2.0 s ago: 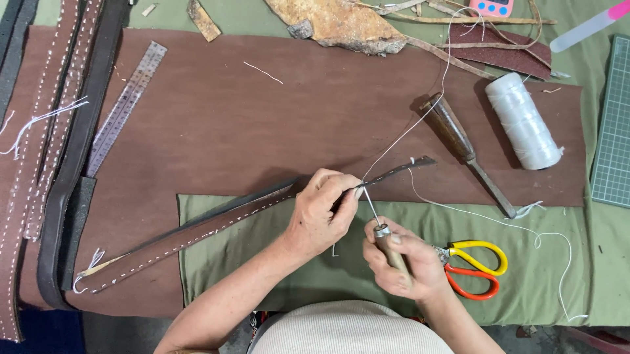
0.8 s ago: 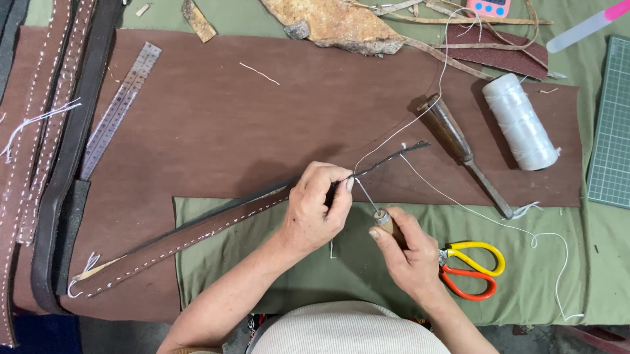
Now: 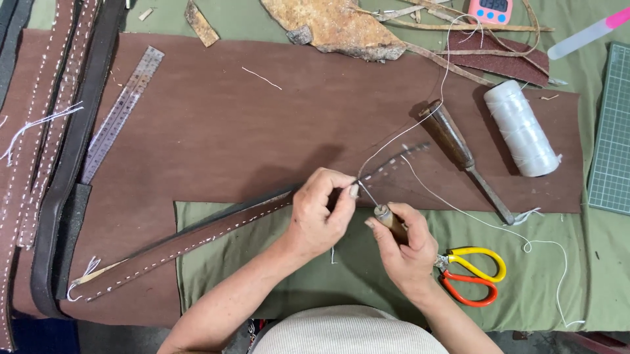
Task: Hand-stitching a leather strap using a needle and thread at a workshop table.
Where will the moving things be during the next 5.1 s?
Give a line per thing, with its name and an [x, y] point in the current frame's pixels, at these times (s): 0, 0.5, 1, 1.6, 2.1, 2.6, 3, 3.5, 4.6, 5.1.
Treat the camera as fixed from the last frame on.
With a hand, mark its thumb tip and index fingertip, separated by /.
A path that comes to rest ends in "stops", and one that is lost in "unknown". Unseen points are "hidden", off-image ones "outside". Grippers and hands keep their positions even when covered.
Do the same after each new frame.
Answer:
awl with pale wooden handle: [388, 219] [373, 230] [380, 213] [377, 216] [379, 222] [382, 220] [387, 214] [378, 219] [381, 217] [382, 236]
right hand: [373, 221]/[390, 206] [377, 228]/[362, 220] [368, 217]/[382, 199] [373, 223]/[377, 211] [381, 226]/[378, 213] [383, 226]/[377, 215] [372, 214]/[393, 207] [384, 221]/[374, 209] [374, 227]/[384, 205] [388, 225]/[368, 221]

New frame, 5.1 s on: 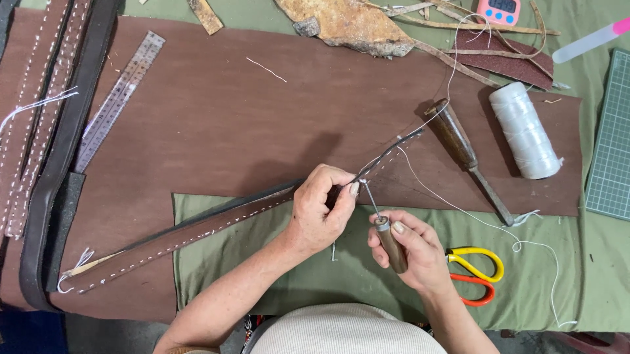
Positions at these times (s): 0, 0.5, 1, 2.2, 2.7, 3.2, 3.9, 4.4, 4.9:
awl with pale wooden handle: [387, 236] [387, 238] [389, 236] [391, 218] hidden hidden [398, 211] stops
left hand: [351, 185]/[351, 186] [352, 186]/[352, 189] [352, 187]/[353, 190] [353, 184]/[355, 180] [366, 192]/[368, 188] [374, 197]/[378, 192] [373, 199]/[377, 193] [353, 181]/[356, 174] [365, 194]/[366, 187]
right hand: [393, 225]/[372, 220] [393, 229]/[373, 222] [395, 227]/[377, 222] [387, 219]/[395, 208] [378, 188]/[377, 185] [393, 196]/[390, 199] [389, 198]/[386, 198] [392, 210]/[388, 210] [381, 202]/[379, 193]

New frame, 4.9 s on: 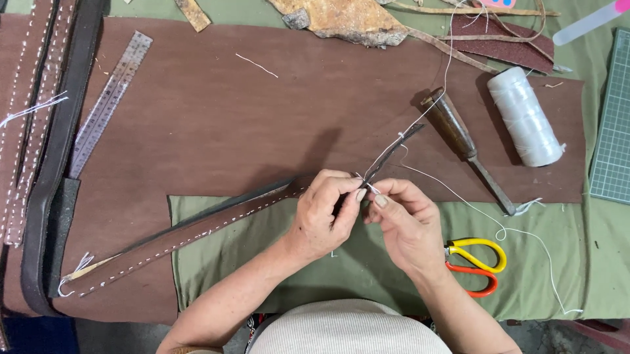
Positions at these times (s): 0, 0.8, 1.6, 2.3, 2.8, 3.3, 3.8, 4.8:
white stitching thread: [409, 127] [410, 126] [408, 128] [412, 129] [409, 128] [407, 130] [408, 130] [397, 146]
left hand: [359, 190]/[360, 184] [357, 187]/[360, 181] [363, 192]/[367, 186] [367, 195]/[371, 193] [362, 190]/[368, 186] [360, 189]/[364, 183] [361, 192]/[364, 185] [353, 184]/[354, 175]
right hand: [377, 198]/[374, 189] [388, 205]/[388, 197] [393, 197]/[405, 186] [395, 188]/[412, 186] [395, 201]/[405, 193] [416, 196]/[417, 187] [388, 200]/[390, 195] [386, 233]/[387, 238]

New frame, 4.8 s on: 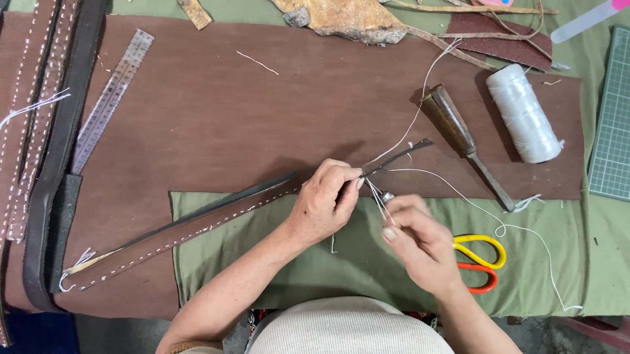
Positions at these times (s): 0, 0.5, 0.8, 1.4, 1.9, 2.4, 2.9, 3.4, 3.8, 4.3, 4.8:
brown leather strap with white stitching: [246, 200] [247, 200] [250, 203] [254, 201] [249, 200] [250, 199] [247, 203] [285, 197] [204, 175] [209, 181] [211, 179]
awl with pale wooden handle: [388, 200] [388, 200] [388, 200] [388, 200] [388, 200] [433, 231] [421, 227] stops
white stitching thread: [399, 144] [473, 238] [485, 235] [514, 228] stops
left hand: [355, 182]/[356, 173] [351, 174]/[352, 166] [366, 176]/[368, 171] [374, 184]/[375, 184] [349, 193]/[345, 179] [418, 235]/[433, 216] [332, 193]/[318, 169] [258, 220]/[244, 201] [164, 188]/[150, 166] [189, 192]/[187, 173] [319, 186]/[314, 173]
right hand: [388, 230]/[389, 235] [584, 325]/[595, 329] unknown

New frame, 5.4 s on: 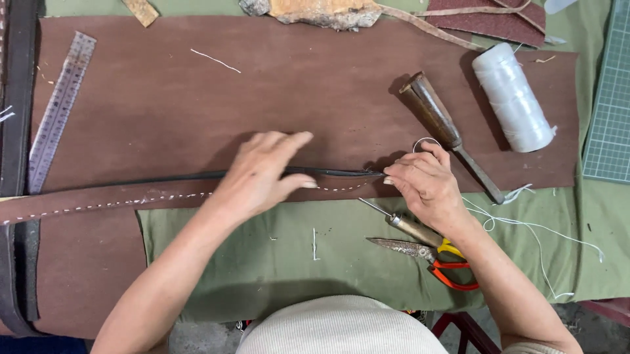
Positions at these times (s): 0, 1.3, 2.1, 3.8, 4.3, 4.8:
brown leather strap with white stitching: [177, 189] [211, 188] [204, 189] [207, 190] [202, 193] [198, 193]
white stitching thread: [512, 220] [512, 220] [505, 219] hidden [494, 180] [494, 180]
left hand: [307, 184]/[308, 135] [359, 180]/[354, 177] [363, 178]/[366, 171] [358, 165]/[363, 165] [357, 165]/[359, 166] [357, 164]/[358, 162]

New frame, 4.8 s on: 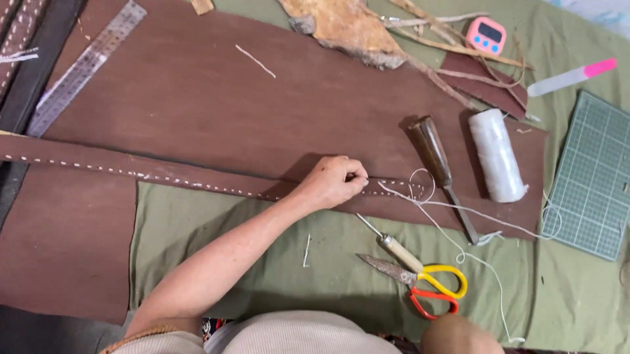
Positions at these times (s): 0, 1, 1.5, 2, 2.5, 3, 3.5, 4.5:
brown leather strap with white stitching: [207, 177] [219, 179] [225, 178] [226, 176] [222, 177] stops
white stitching thread: [482, 215] [498, 223] [490, 220] [337, 236] [317, 247] [317, 247] [322, 245] [330, 253]
left hand: [363, 183]/[364, 182] [375, 189]/[378, 181] [366, 200]/[369, 190] [378, 186]/[372, 183] [379, 191]/[382, 187] [379, 195]/[385, 179] [386, 199]/[394, 200] [384, 198]/[396, 183]
right hand: [443, 338]/[452, 329] [374, 210]/[372, 202] [373, 212]/[365, 208] [313, 288]/[302, 287] [448, 185]/[442, 174] [437, 179]/[430, 178] [436, 177]/[429, 178] [426, 176]/[420, 178]

